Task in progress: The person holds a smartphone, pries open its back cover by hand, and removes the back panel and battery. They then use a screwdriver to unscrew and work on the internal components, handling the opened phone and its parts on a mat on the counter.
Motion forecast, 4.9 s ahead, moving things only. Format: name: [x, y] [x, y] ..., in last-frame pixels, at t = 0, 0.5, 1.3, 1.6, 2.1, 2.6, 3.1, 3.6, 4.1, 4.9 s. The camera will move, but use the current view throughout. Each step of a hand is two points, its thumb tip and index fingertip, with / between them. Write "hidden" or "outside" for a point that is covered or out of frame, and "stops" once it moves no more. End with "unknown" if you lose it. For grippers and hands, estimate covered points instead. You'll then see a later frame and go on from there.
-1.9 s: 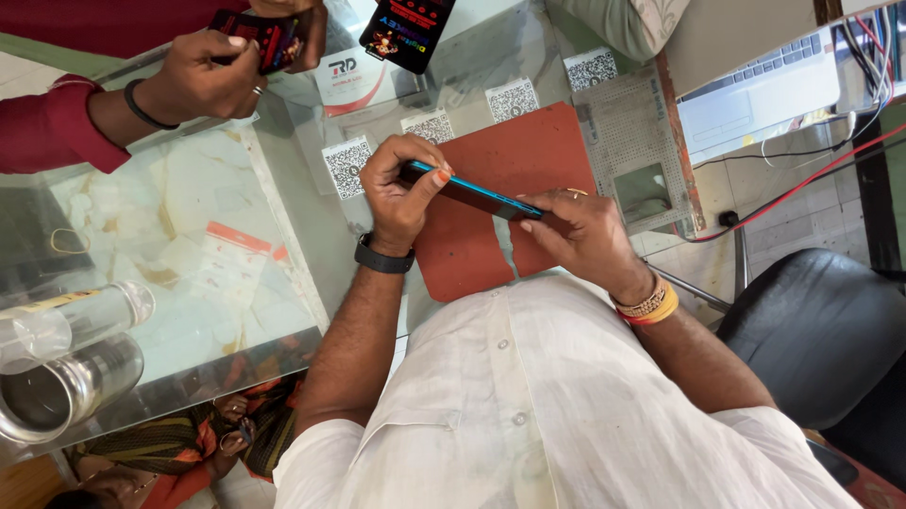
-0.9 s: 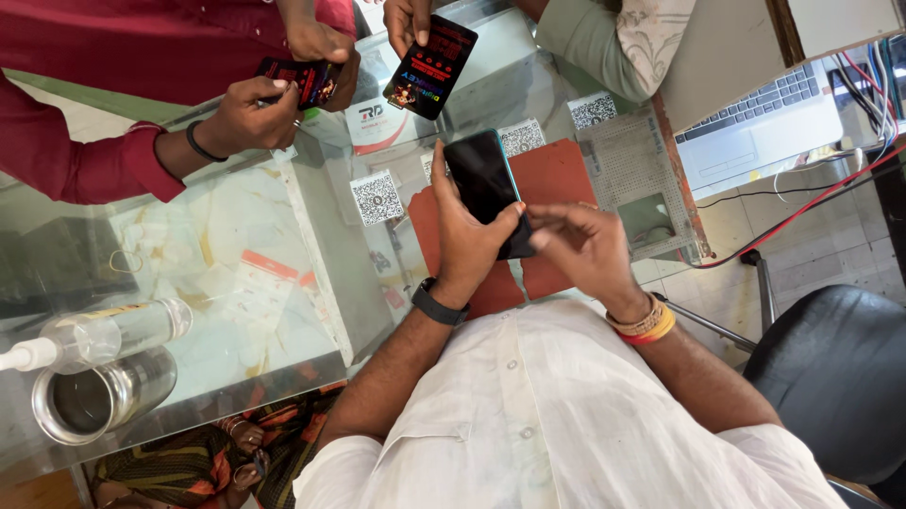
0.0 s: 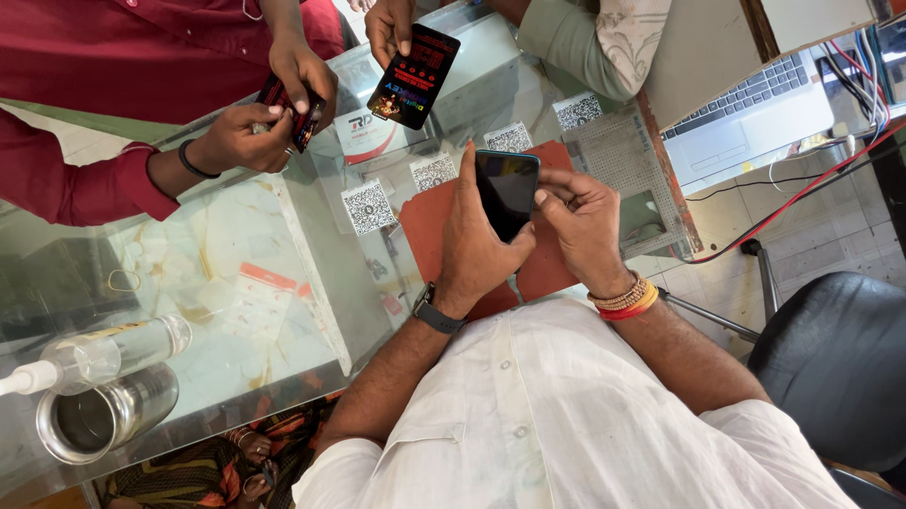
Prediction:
black smartphone: [505, 197] [509, 198] [523, 215] [521, 213] [519, 219] [513, 230] [515, 253] [514, 260] [515, 264] [491, 258]
left hand: [529, 225]/[464, 142] [529, 229]/[472, 143] [529, 251]/[494, 155] [529, 251]/[492, 156] [526, 245]/[500, 162] [517, 258]/[501, 179] [509, 282]/[523, 204] [502, 290]/[520, 213] [501, 293]/[519, 218] [430, 223]/[433, 230]
right hand: [542, 196]/[535, 174] [544, 195]/[535, 178] [563, 206]/[553, 186] [565, 202]/[553, 190] [560, 212]/[535, 199] [556, 232]/[531, 220] [554, 255]/[534, 246] [547, 256]/[536, 253] [549, 252]/[540, 248] [563, 250]/[554, 250]

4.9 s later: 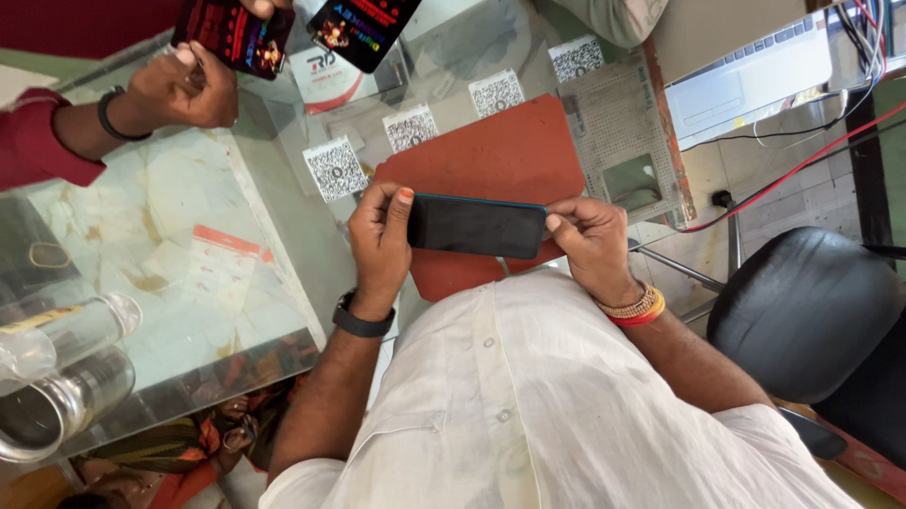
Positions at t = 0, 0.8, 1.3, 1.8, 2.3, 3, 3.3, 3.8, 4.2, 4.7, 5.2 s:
black smartphone: [476, 226] [473, 246] [475, 258] [476, 258] [458, 218] [477, 157] [474, 159] [473, 177] [470, 178] [468, 183] [464, 187]
left hand: [408, 188]/[411, 195] [404, 202]/[410, 217] [415, 212]/[418, 225] [428, 211]/[428, 225] [376, 193]/[390, 207] [449, 180]/[457, 161] [439, 174]/[447, 140] [446, 200]/[448, 159] [447, 205]/[449, 166] [447, 209]/[445, 170] [445, 212]/[447, 173]
right hand: [552, 217]/[542, 216] [545, 238]/[530, 236] [547, 260]/[526, 253] [536, 261]/[524, 259] [520, 221]/[507, 190] [453, 191]/[471, 96] [456, 197]/[458, 101] [441, 209]/[449, 128] [438, 211]/[447, 128] [440, 214]/[447, 131] [432, 214]/[450, 129]

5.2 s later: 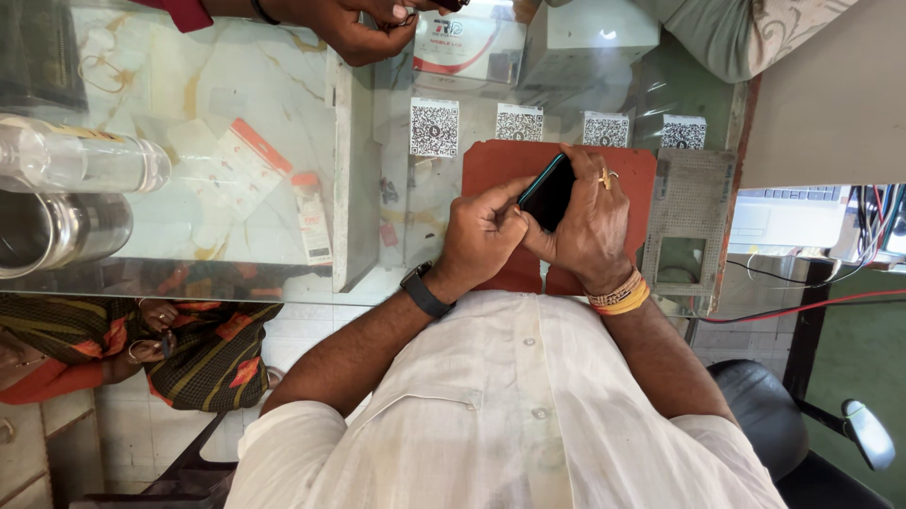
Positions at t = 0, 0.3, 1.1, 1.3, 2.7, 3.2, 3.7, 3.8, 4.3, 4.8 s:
black smartphone: [549, 197] [548, 198] [533, 228] [535, 229] [535, 229] [531, 231] [529, 237] [528, 238] [527, 238] [522, 231]
left hand: [515, 211]/[535, 178] [511, 214]/[532, 180] [502, 234]/[522, 200] [504, 241]/[524, 201] [500, 252]/[514, 226] [497, 248]/[509, 235] [497, 253]/[512, 232] [498, 249]/[511, 233] [496, 239]/[507, 222] [491, 222]/[504, 200]
right hand: [510, 208]/[570, 139] [515, 207]/[560, 140] [502, 245]/[538, 188] [502, 245]/[538, 188] [505, 253]/[533, 186] [502, 251]/[529, 190] [500, 259]/[526, 198] [499, 261]/[524, 199] [494, 262]/[522, 196] [493, 263]/[510, 187]

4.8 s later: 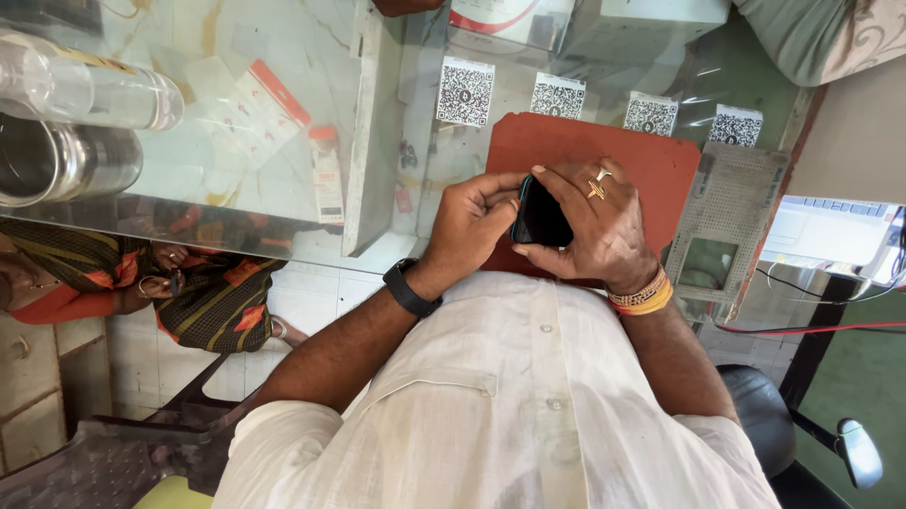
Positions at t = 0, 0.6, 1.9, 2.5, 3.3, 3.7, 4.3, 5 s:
black smartphone: [545, 215] [544, 217] [701, 209] [694, 195] [601, 202] [583, 194] [561, 208] [545, 209]
teal-edged phone back cover: [520, 209] [515, 209] [555, 210] [503, 184] [409, 164] stops
left hand: [513, 201]/[530, 179] [505, 199]/[520, 171] [503, 193]/[512, 165] [441, 194]/[440, 171] [350, 198]/[341, 186] [489, 240]/[499, 214] [518, 213]/[524, 184] [525, 213]/[537, 201]
right hand: [510, 246]/[540, 167] [508, 243]/[542, 175] [772, 259]/[787, 158] [802, 193]/[742, 128] [689, 190]/[654, 148] [673, 218]/[648, 165] [571, 247]/[579, 228] [559, 233]/[558, 229]

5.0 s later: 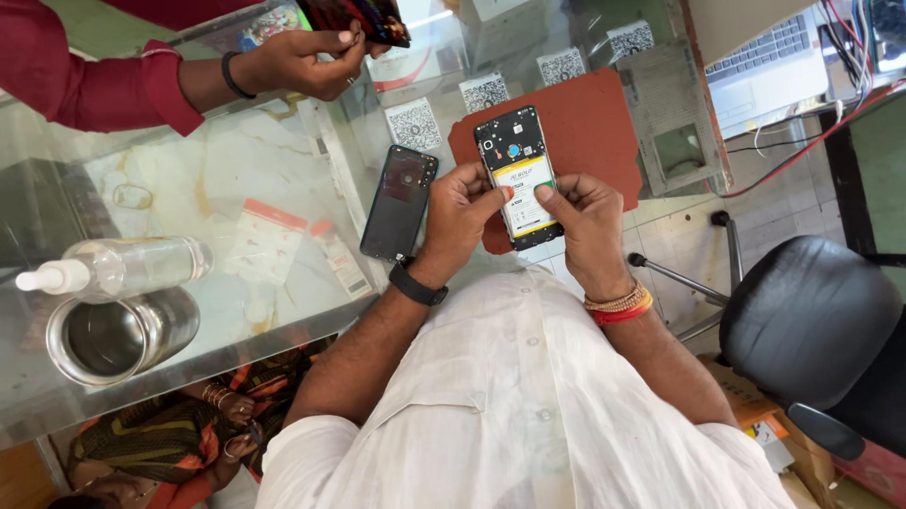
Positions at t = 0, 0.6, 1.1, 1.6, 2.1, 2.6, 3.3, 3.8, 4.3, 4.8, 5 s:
black smartphone: [521, 178] [508, 177] [527, 158] [534, 163] stops
small red screwdriver: hidden hidden hidden hidden hidden hidden outside outside [894, 191] [721, 273] [695, 240]
left hand: [508, 190]/[511, 176] [499, 180]/[499, 171] [523, 155]/[527, 151] [525, 169]/[509, 175] [511, 187]/[496, 180] [649, 259]/[639, 243] [731, 239]/[702, 232] [732, 265]/[707, 276] [706, 284]/[681, 276] [618, 328]/[608, 330] [624, 304]/[609, 307]
right hand: [543, 189]/[541, 188] [577, 193]/[583, 181] [642, 241]/[638, 242] [580, 261]/[581, 259] [639, 275]/[633, 258] [871, 250]/[870, 240] outside outside [883, 169]/[889, 168] [699, 261]/[696, 257] [663, 236]/[667, 226]

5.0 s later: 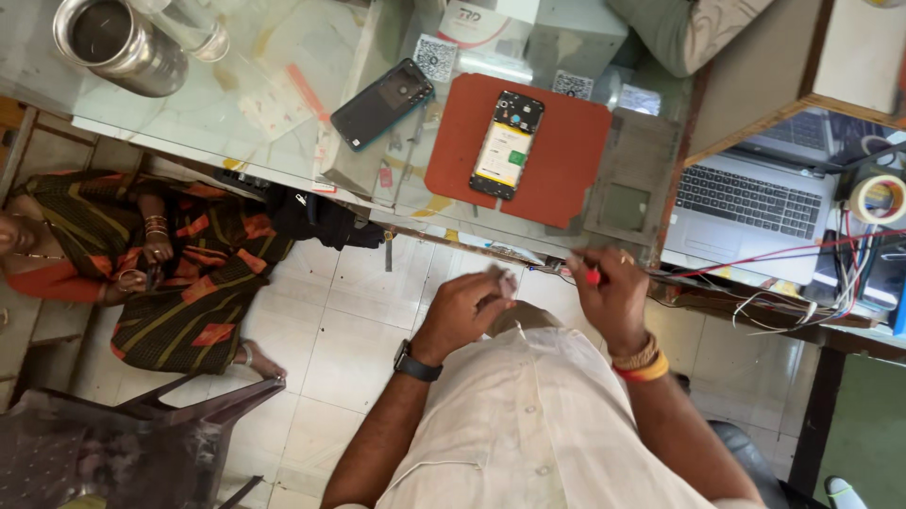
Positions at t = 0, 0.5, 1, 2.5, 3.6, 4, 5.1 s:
black smartphone: [505, 146] [505, 146] [510, 139] [488, 123] stops
small red screwdriver: [592, 276] [533, 163] [507, 169] [507, 91] [482, 99] [477, 88] [477, 73]
left hand: [507, 302]/[494, 298] [429, 243]/[428, 223] [432, 197]/[436, 177] [439, 182]/[421, 172] [440, 180]/[415, 172] [440, 178]/[415, 170] [444, 171]/[436, 158]
right hand: [569, 260]/[578, 254] [502, 184]/[546, 142] [472, 180]/[540, 148] [506, 109]/[527, 61] [474, 111]/[484, 79] [473, 102]/[483, 72] [484, 85]/[471, 50]

